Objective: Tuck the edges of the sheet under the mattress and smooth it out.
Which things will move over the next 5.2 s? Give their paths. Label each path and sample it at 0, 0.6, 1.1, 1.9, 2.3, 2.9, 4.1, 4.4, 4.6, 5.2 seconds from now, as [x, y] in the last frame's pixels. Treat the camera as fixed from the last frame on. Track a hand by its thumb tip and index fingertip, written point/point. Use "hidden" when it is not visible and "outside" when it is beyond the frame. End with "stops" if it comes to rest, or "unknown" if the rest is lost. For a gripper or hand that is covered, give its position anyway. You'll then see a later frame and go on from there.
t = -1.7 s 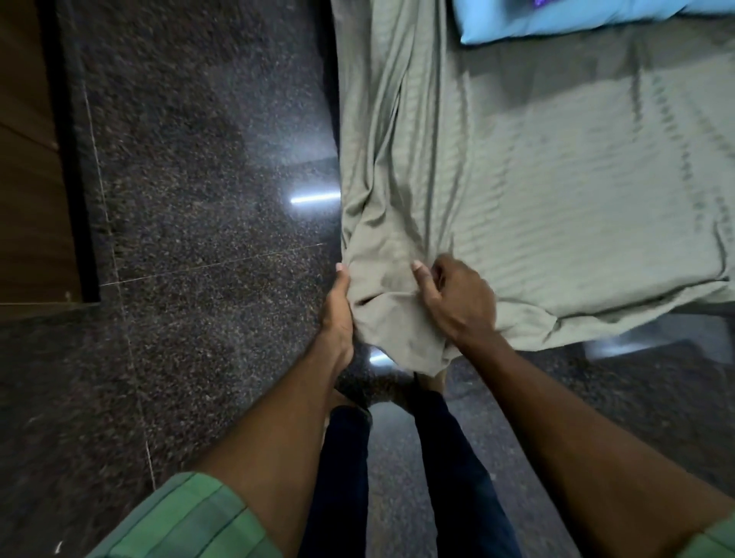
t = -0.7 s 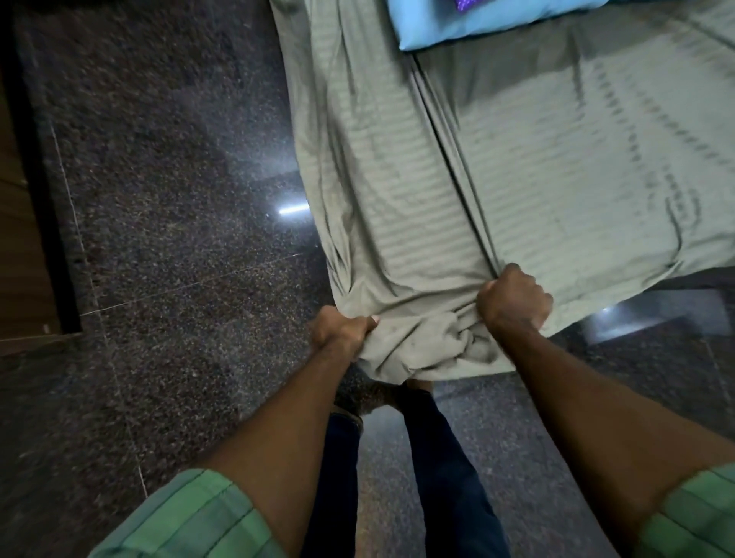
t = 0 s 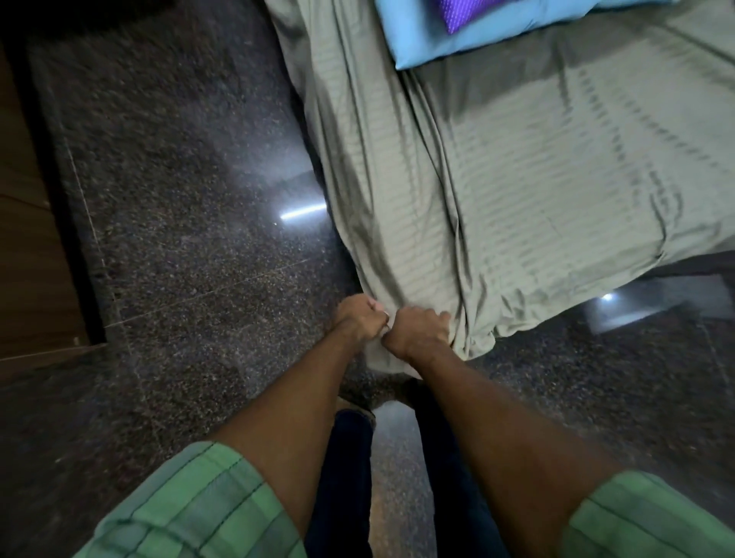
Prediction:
grey-green striped bed sheet: [505, 173] outside outside outside outside outside outside outside outside outside
left hand: [383, 315]/[379, 318] [295, 177]/[293, 194] outside outside outside outside outside outside outside outside
right hand: [389, 329]/[402, 321] [322, 176]/[337, 184] outside outside outside outside outside outside outside outside

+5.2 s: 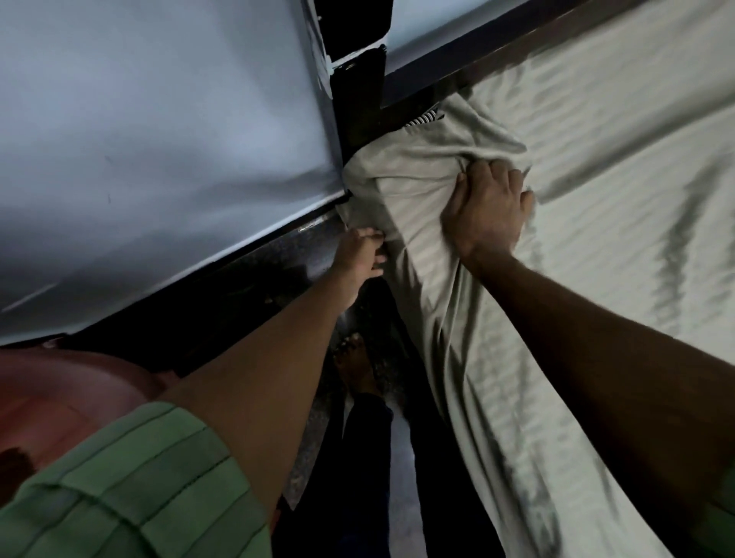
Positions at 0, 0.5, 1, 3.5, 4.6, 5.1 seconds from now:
grey-green striped bed sheet: [574, 242] [568, 233] [571, 259] [542, 289] [538, 285] [536, 282]
left hand: [377, 240]/[384, 237] [375, 232]/[383, 233] [380, 221]/[393, 229] [358, 218]/[368, 213] [366, 223]/[373, 217] unknown
right hand: [466, 178]/[472, 178] [457, 172]/[464, 168] [436, 221]/[463, 231] [385, 258]/[370, 246] [404, 290]/[398, 268] unknown

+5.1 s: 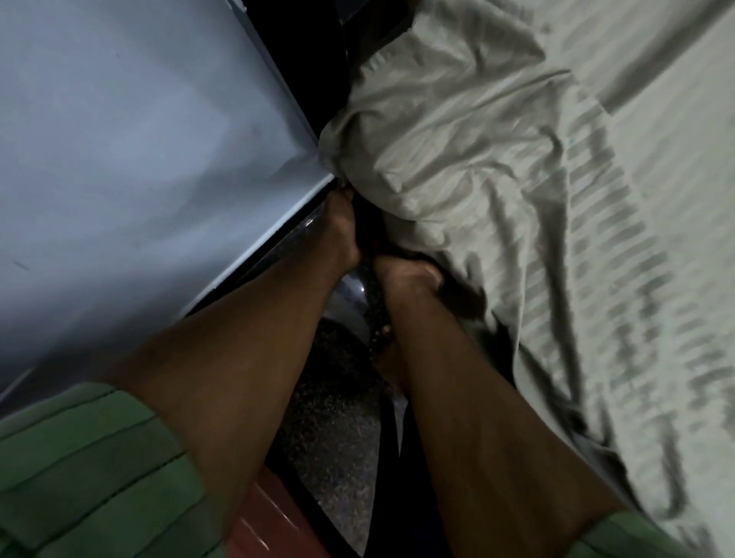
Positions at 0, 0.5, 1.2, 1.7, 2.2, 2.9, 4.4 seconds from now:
grey-green striped bed sheet: [594, 222] [589, 214] [628, 141] [643, 145] [648, 124] [693, 217] outside

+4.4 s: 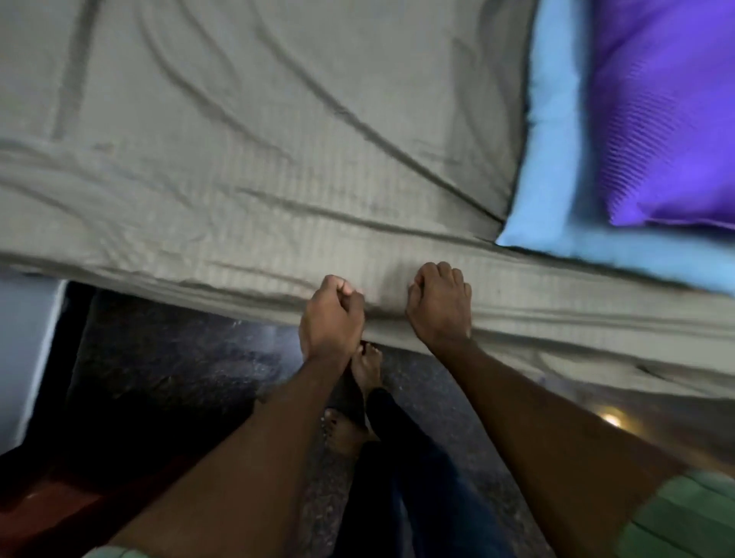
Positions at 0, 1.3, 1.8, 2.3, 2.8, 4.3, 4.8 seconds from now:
grey-green striped bed sheet: [322, 161] outside outside outside outside outside outside
left hand: [357, 288]/[349, 296] outside outside outside outside outside outside
right hand: [418, 285]/[422, 284] outside outside outside outside outside outside

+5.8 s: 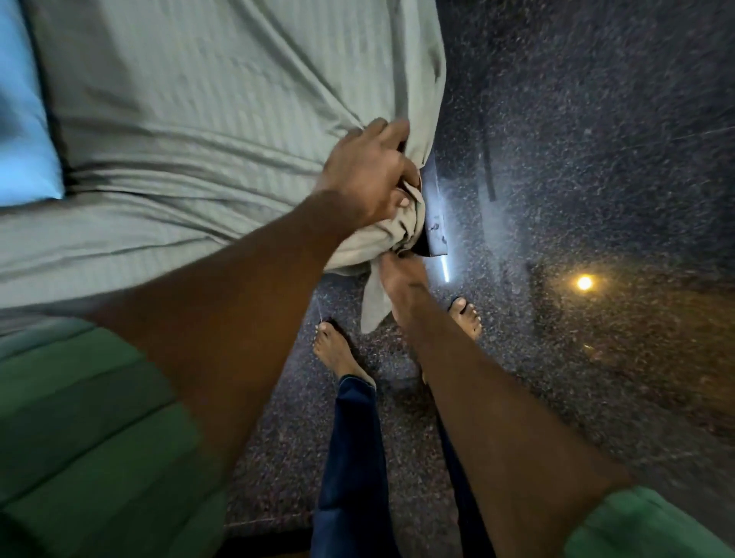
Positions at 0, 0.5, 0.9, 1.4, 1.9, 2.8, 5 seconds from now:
grey-green striped bed sheet: [230, 127] [204, 138] [214, 152] [218, 162] [233, 172] [279, 198] [274, 216]
left hand: [401, 204]/[413, 181] [353, 216]/[337, 193] [367, 230]/[366, 229] [379, 236]/[378, 229] [376, 251]/[382, 225] [348, 266]/[355, 256] [300, 250]/[340, 241]
right hand: [382, 249]/[391, 256] [411, 200]/[413, 198] [443, 185]/[444, 191] [424, 180]/[430, 192] [415, 285]/[412, 270] [371, 266]/[394, 260] [392, 246]/[381, 247]

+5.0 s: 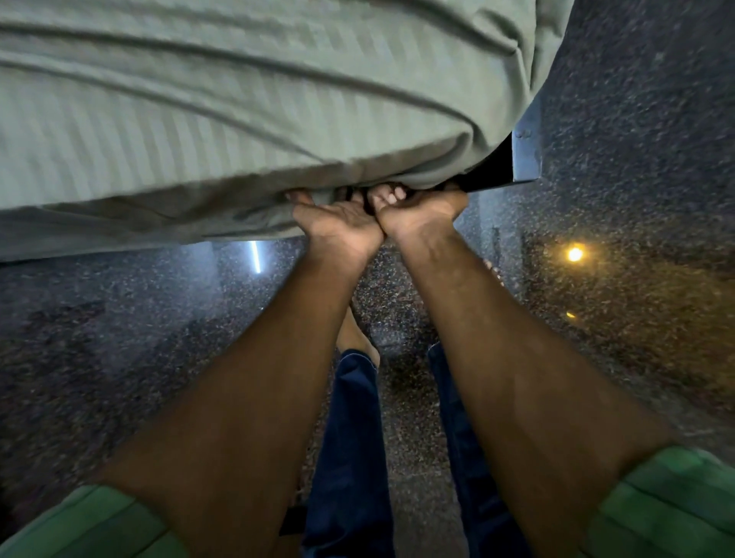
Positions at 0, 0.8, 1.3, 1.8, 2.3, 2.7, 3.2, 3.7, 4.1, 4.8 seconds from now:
grey-green striped bed sheet: [264, 104] [252, 111] [217, 48] [217, 48] [199, 23] outside outside outside outside outside
left hand: [301, 174]/[355, 169] [265, 185]/[323, 154] [298, 216]/[350, 199] [404, 187]/[427, 186] [419, 158]/[441, 152] [494, 53]/[495, 45] outside outside unknown
right hand: [432, 175]/[419, 173] [426, 169]/[385, 150] [453, 200]/[403, 188] [448, 189]/[443, 185] [499, 144]/[495, 146] [531, 103]/[541, 115] outside outside unknown

